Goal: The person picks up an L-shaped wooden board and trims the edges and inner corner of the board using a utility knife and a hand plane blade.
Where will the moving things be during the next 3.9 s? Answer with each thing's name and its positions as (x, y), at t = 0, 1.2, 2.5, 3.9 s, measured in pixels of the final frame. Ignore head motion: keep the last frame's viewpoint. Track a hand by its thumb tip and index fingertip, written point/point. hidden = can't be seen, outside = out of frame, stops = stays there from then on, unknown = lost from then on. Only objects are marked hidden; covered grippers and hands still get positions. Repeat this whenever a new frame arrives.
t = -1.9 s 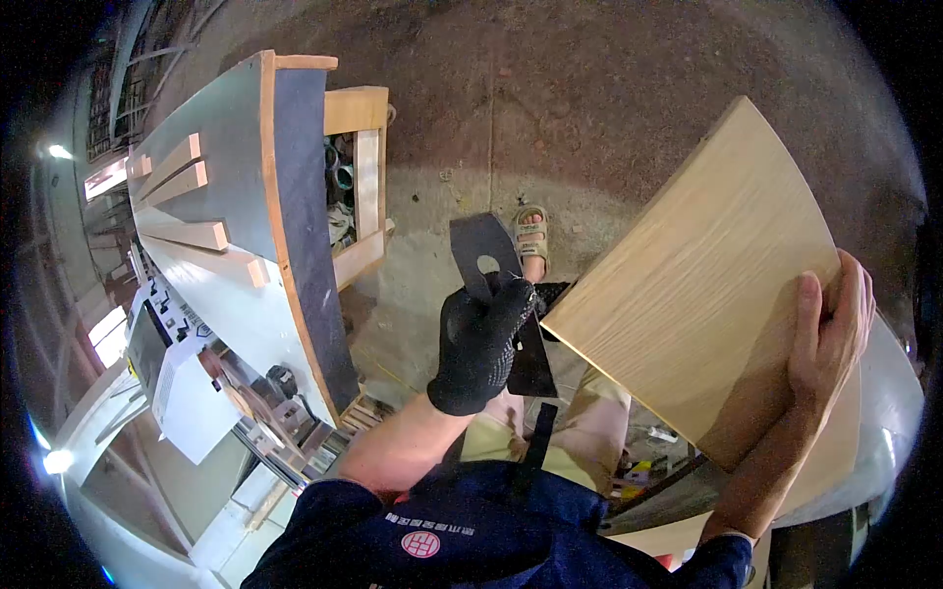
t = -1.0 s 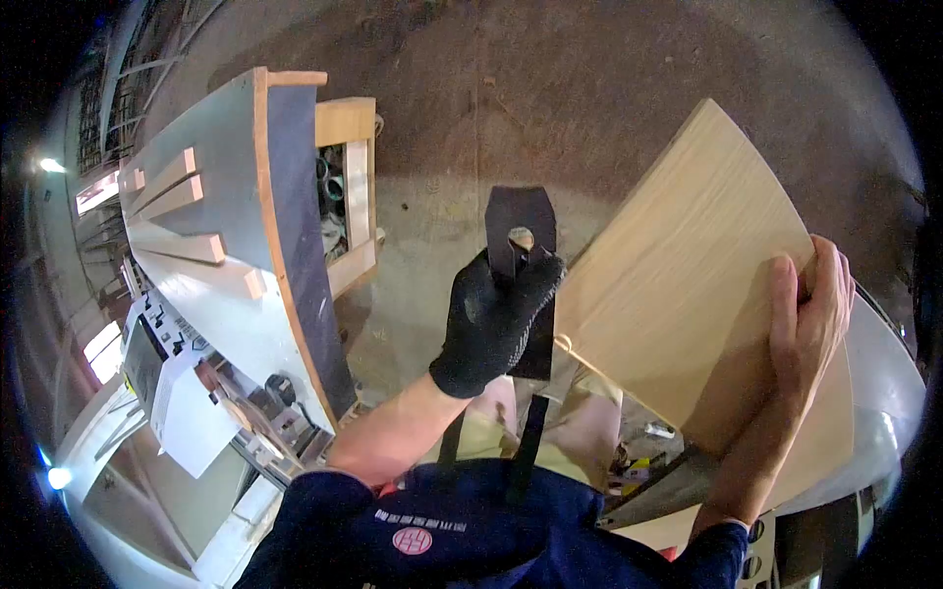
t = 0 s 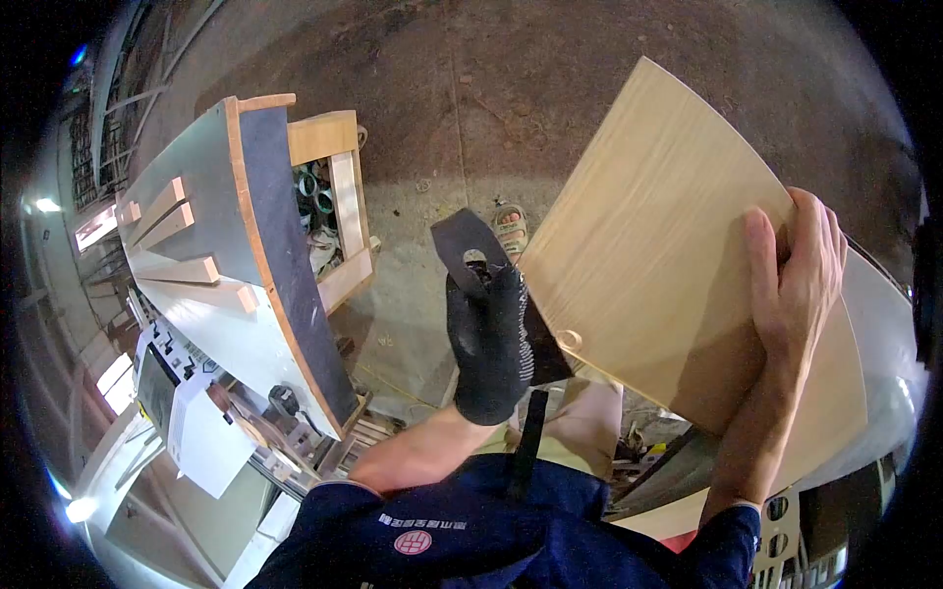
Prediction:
dark metal hand plane blade: (495, 292) (544, 346) (575, 325) (687, 393)
L-shaped wooden board: (681, 265) (717, 311) (753, 344) (774, 359)
curled edge-banding shaving: (570, 339) (596, 336) (674, 370) (738, 424)
left hand: (508, 273)/(495, 263) (546, 315)/(556, 322) (574, 282)/(573, 266) (698, 384)/(694, 367)
right hand: (757, 211)/(792, 194) (821, 315)/(848, 294) (826, 327)/(861, 301) (836, 362)/(868, 350)

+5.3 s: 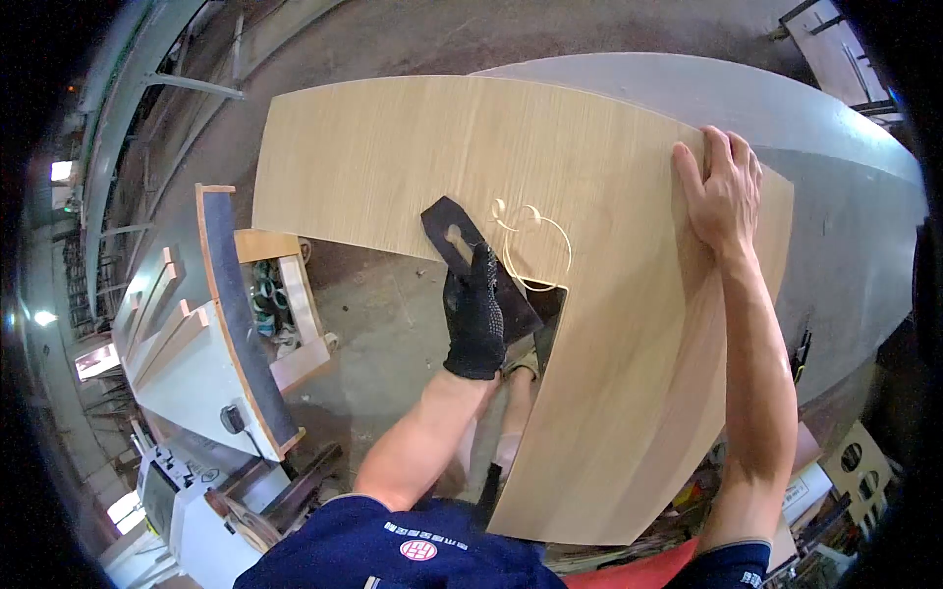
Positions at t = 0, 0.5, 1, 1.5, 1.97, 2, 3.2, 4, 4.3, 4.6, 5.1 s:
dark metal hand plane blade: (477, 268) (480, 263) (471, 262) (479, 243) (497, 240) (498, 241) (535, 232) (569, 249) (577, 264) (569, 290) (592, 306)
curled edge-banding shaving: (533, 243) (550, 238) (547, 253) (587, 304) (592, 310) (597, 311) (590, 326) stops
left hand: (484, 254)/(488, 247) (489, 266)/(499, 269) (483, 266)/(496, 262) (497, 246)/(492, 243) (505, 240)/(491, 241) (506, 241)/(491, 243) (536, 304)/(538, 304) (533, 299)/(526, 311) (539, 306)/(533, 316) (513, 330)/(513, 338) (537, 330)/(533, 335)
right hand: (684, 150)/(711, 127) (682, 147)/(704, 125) (682, 148)/(706, 123) (681, 149)/(703, 123) (680, 149)/(706, 123) (680, 149)/(706, 123) (555, 254)/(547, 227) (589, 267)/(580, 239) (597, 271)/(596, 250) (593, 315)/(583, 278) (583, 337)/(591, 302)

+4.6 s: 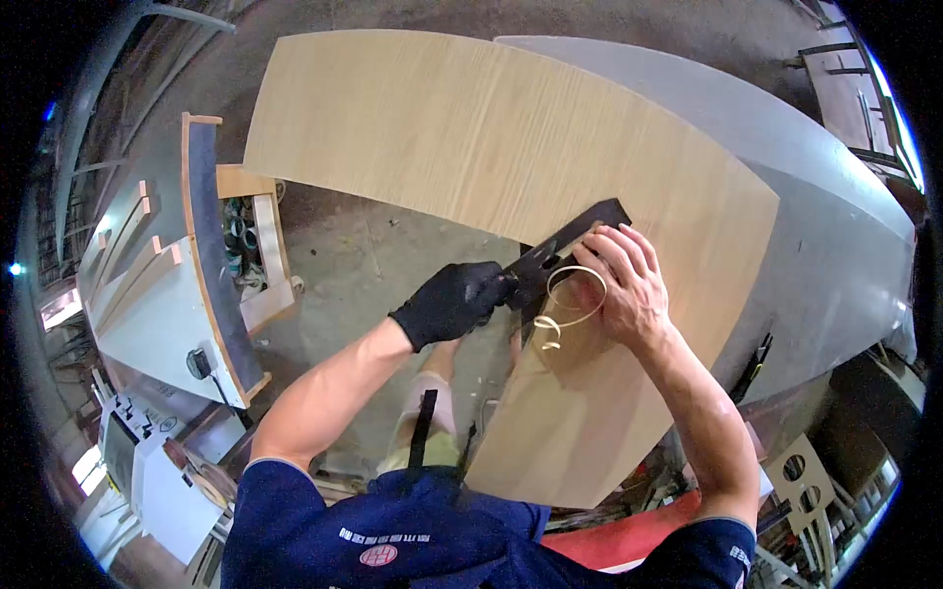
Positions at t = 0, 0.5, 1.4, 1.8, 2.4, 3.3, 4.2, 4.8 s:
dark metal hand plane blade: (563, 256) (581, 274) (526, 296) (497, 309) (495, 302) (491, 344) (488, 350) (458, 441)
L-shaped wooden board: (575, 188) (575, 188) (601, 223) (589, 229) (584, 240) (593, 263) (574, 288) (568, 287)
curled edge-banding shaving: (569, 300) (569, 300) (569, 300) (569, 300) (548, 310) (543, 375) (535, 390) (483, 485)
left hand: (504, 287)/(501, 295) (526, 290)/(519, 295) (523, 320)/(515, 312) (516, 306)/(509, 306) (529, 299)/(506, 306) (525, 336)/(503, 335) (519, 350)/(498, 351) (481, 436)/(478, 417)
right hand: (582, 282)/(580, 247) (570, 302)/(584, 270) (685, 364)/(723, 355) (667, 372)/(706, 366) (659, 374)/(702, 366) (603, 471)/(638, 483) (523, 498)/(515, 476) (522, 498)/(509, 477)

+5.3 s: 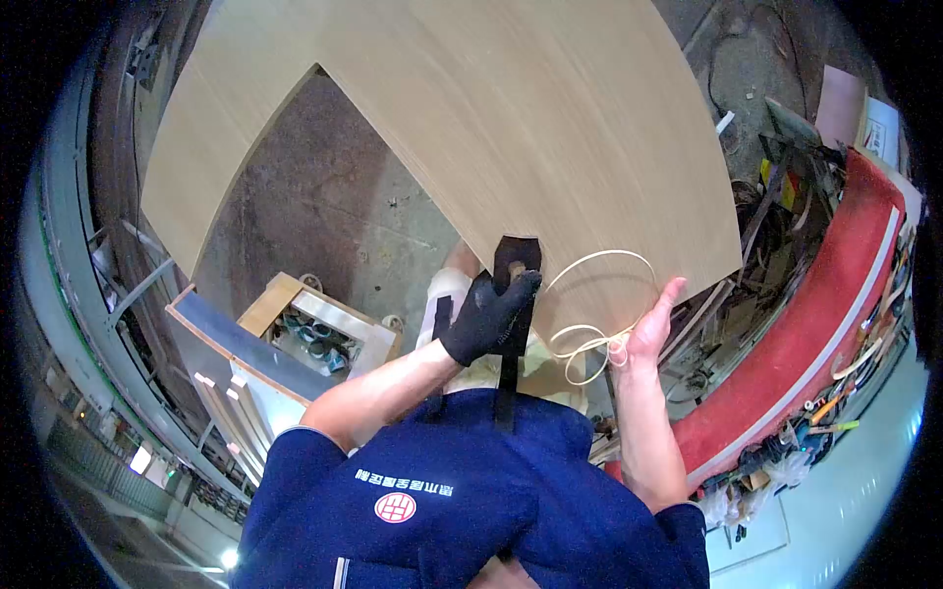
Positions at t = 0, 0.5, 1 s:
dark metal hand plane blade: (513, 292) (534, 319) (555, 322)
L-shaped wooden board: (442, 81) (450, 98) (477, 37)
curled edge-banding shaving: (597, 317) (609, 316) (602, 282)
left hand: (535, 290)/(525, 291) (556, 310)/(544, 309) (550, 289)/(541, 277)
right hand: (684, 282)/(645, 264) (679, 285)/(646, 278) (687, 272)/(667, 265)

